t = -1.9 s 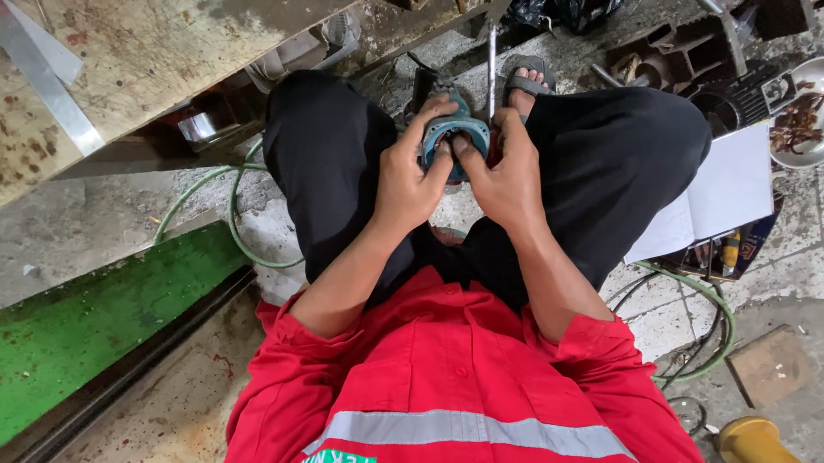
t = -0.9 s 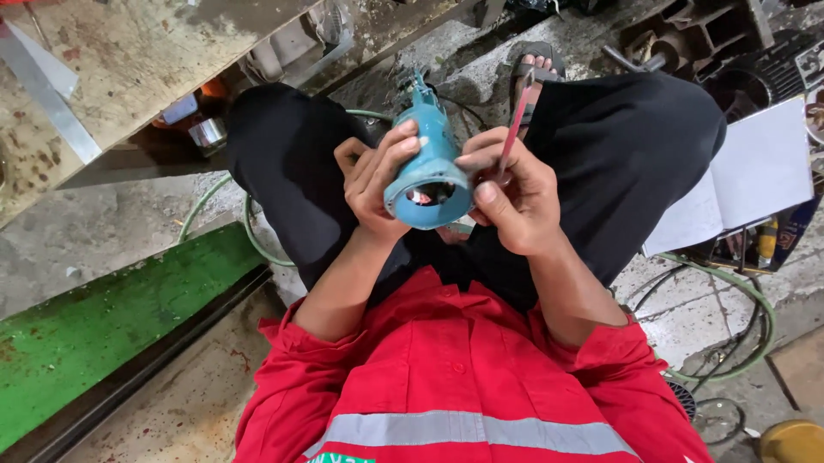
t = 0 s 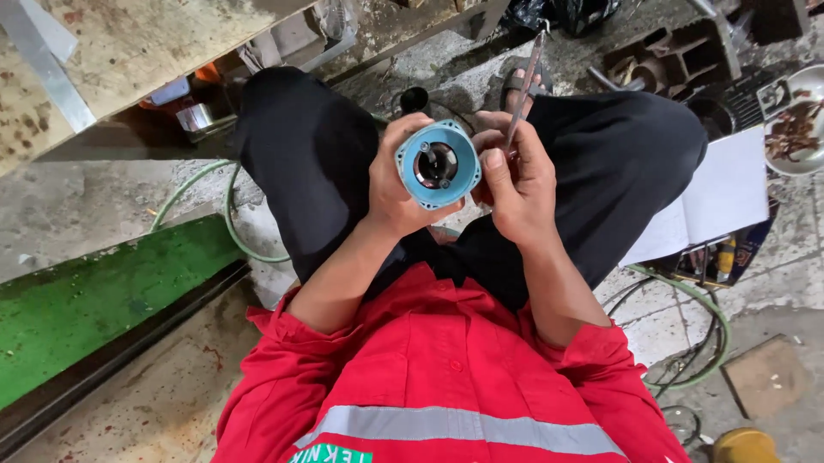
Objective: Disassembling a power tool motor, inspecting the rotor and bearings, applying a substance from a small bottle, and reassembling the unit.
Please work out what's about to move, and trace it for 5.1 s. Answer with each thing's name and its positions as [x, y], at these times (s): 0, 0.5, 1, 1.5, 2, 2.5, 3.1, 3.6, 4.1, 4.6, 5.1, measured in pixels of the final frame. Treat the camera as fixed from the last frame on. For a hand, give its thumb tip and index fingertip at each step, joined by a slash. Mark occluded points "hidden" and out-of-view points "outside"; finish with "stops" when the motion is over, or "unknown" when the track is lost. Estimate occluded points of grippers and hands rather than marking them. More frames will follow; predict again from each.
red-handled screwdriver: [512, 132] [511, 127] [506, 129] [458, 208] [460, 201] [464, 202] [515, 134] [552, 109] [546, 240] [504, 201] [504, 209]
left hand: [466, 186]/[423, 125] [454, 169]/[432, 131] [449, 165]/[438, 131] [444, 169]/[445, 120] [452, 158]/[449, 123] [465, 175]/[445, 110] [474, 179]/[444, 108] [464, 156]/[445, 113] [452, 225]/[457, 131] [480, 188]/[470, 139] [469, 169]/[484, 141]
right hand: [497, 150]/[484, 120] [491, 148]/[482, 125] [492, 157]/[480, 135] [443, 205]/[441, 175] [459, 200]/[449, 174] [451, 187]/[444, 161] [487, 150]/[477, 135] [536, 140]/[542, 93] [506, 242]/[544, 231] [487, 203]/[484, 191] [513, 231]/[505, 222]

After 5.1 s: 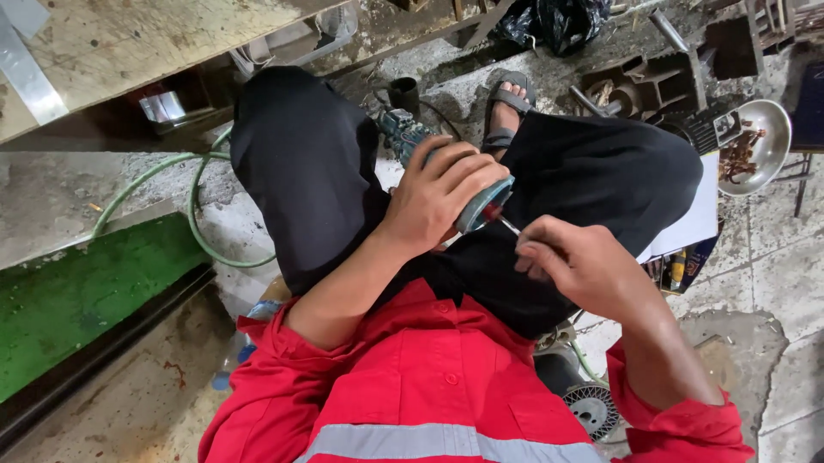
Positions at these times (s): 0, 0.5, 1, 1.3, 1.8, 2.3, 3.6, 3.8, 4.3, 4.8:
teal power tool motor housing: [444, 171] [436, 173] [435, 172] [437, 174] [446, 180] [467, 187] [474, 146] [471, 151] [444, 131] [426, 138]
red-handled screwdriver: [514, 229] [514, 227] [518, 218] [512, 223] [650, 199] [479, 144] [506, 145] [511, 149] [616, 231] [505, 255]
left hand: [490, 191]/[504, 163] [480, 180]/[506, 164] [483, 180]/[505, 171] [483, 186]/[506, 171] [471, 201]/[449, 139] [470, 211]/[484, 150] [471, 190]/[454, 102] [406, 140]/[427, 119] [429, 107]/[467, 111] [416, 111]/[443, 116]
right hand: [523, 251]/[514, 242] [515, 232]/[513, 222] [514, 234]/[505, 221] [516, 230]/[509, 220] [629, 205]/[624, 201] [472, 188]/[485, 159] [483, 176]/[506, 146] [489, 176]/[514, 145] [596, 209]/[594, 183] [507, 285]/[512, 210]

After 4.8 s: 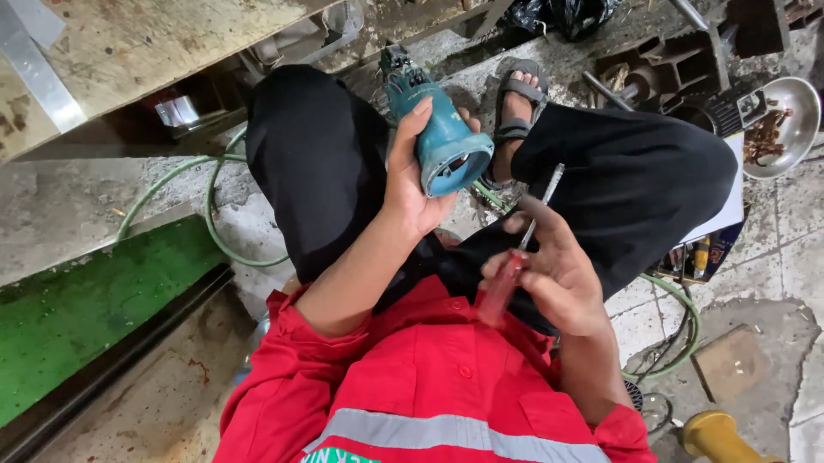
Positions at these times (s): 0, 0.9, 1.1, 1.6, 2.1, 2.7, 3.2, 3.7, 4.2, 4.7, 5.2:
teal power tool motor housing: [438, 131] [409, 121] [410, 121] [400, 123] [406, 122] [419, 119] [406, 122] [406, 115] [411, 106] [438, 131] [441, 131]
red-handled screwdriver: [521, 247] [479, 236] [479, 233] [486, 227] [473, 208] [480, 203] [484, 230] [465, 224] [533, 186] [506, 137] [515, 137]
left hand: [427, 104]/[454, 108] [399, 101]/[425, 96] [401, 102]/[426, 99] [362, 98]/[410, 87] [393, 101]/[424, 101] [413, 103]/[434, 102] [401, 107]/[419, 102] [414, 101]/[429, 109] [369, 85]/[420, 85] [398, 93]/[450, 124] [418, 106]/[449, 131]
right hand: [525, 278]/[527, 201] [487, 250]/[477, 221] [486, 245]/[477, 219] [501, 258]/[495, 222] [477, 226]/[469, 191] [490, 217]/[482, 189] [488, 243]/[480, 219] [472, 243]/[466, 215] [527, 208]/[534, 175] [488, 165]/[507, 132] [488, 164]/[512, 128]

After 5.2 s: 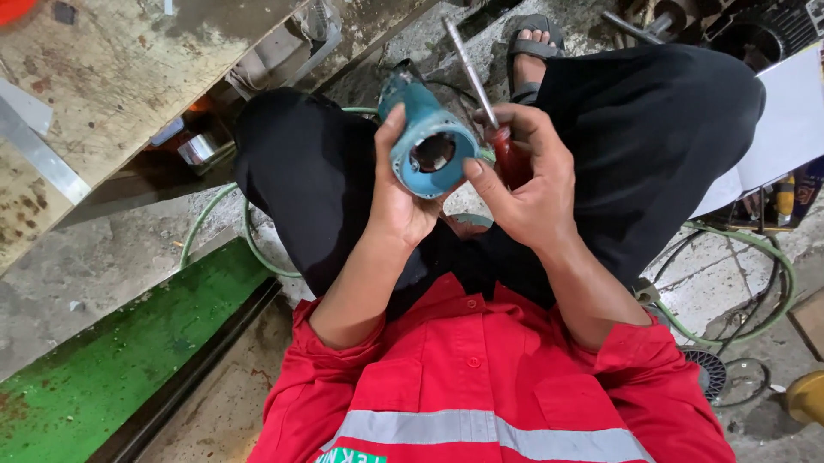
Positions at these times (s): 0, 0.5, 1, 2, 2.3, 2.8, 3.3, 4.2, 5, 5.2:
teal power tool motor housing: [424, 129] [437, 136] [428, 146] [452, 150] [440, 143] [442, 151] [407, 131] [377, 125] [365, 122] [364, 124]
red-handled screwdriver: [494, 125] [497, 130] [486, 133] [474, 250] [463, 220] [479, 218] [533, 237] [457, 243] [457, 241] [452, 235]
left hand: [392, 109]/[434, 125] [412, 106]/[453, 124] [386, 111]/[433, 131] [437, 135]/[478, 126] [449, 135]/[460, 122] [455, 137]/[464, 135] [364, 117]/[410, 89] [373, 119]/[375, 87] [382, 120]/[382, 98] [381, 123]/[382, 102]
right hand: [470, 159]/[492, 114] [482, 159]/[499, 125] [477, 155]/[493, 129] [452, 232]/[466, 213] [460, 217]/[475, 219] [465, 213]/[489, 220] [511, 260]/[513, 217] [462, 262]/[454, 222] [463, 251]/[455, 228] [460, 254]/[451, 225]

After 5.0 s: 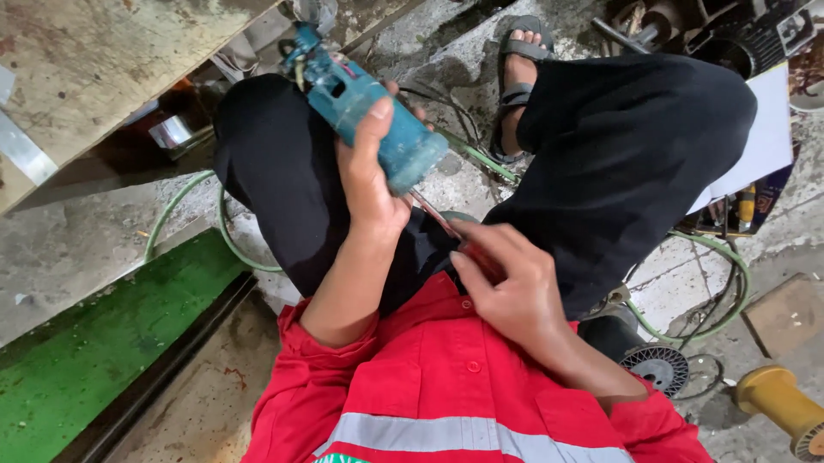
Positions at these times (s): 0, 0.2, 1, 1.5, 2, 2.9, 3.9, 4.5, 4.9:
teal power tool motor housing: [371, 112] [370, 113] [370, 116] [371, 113] [380, 115] [425, 120] [413, 103] [405, 111] [404, 106]
red-handled screwdriver: [458, 239] [453, 233] [458, 240] [453, 243] [454, 236] [547, 192] [491, 232] [488, 231] [483, 226]
left hand: [390, 110]/[388, 88] [388, 114]/[388, 91] [390, 110]/[381, 90] [394, 115]/[386, 95] [393, 107]/[381, 89] [414, 103]/[409, 105] [405, 85]/[435, 72] [412, 94]/[430, 77] [427, 97]/[435, 85]
right hand: [464, 249]/[457, 226] [461, 252]/[453, 222] [462, 250]/[451, 225] [458, 254]/[439, 222] [456, 246]/[451, 216] [520, 216]/[525, 197] [493, 258]/[493, 223] [494, 249]/[487, 217] [487, 239]/[479, 208]

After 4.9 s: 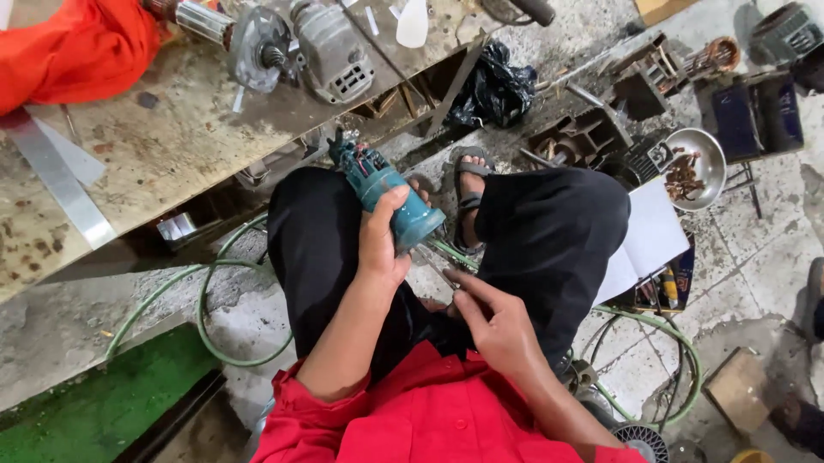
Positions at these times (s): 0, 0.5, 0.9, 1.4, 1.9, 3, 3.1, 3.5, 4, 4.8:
red-handled screwdriver: [453, 286] [448, 291] [447, 288] [454, 287] [439, 286] [454, 279] [454, 280] [480, 261] outside outside
left hand: [407, 188]/[411, 183] [397, 191]/[405, 190] [397, 191]/[404, 187] [397, 187]/[401, 186] [390, 187]/[396, 184] [375, 172]/[392, 172] [375, 172]/[394, 172] [379, 172]/[401, 173] [377, 186]/[395, 184] [355, 177]/[399, 176]
right hand: [458, 296]/[449, 272] [447, 303]/[441, 277] [448, 306]/[443, 278] [455, 299]/[446, 292] [442, 300]/[434, 272] [455, 298]/[451, 267] [454, 297]/[448, 268] [488, 283]/[489, 254] [465, 12]/outside [408, 263]/[363, 159]

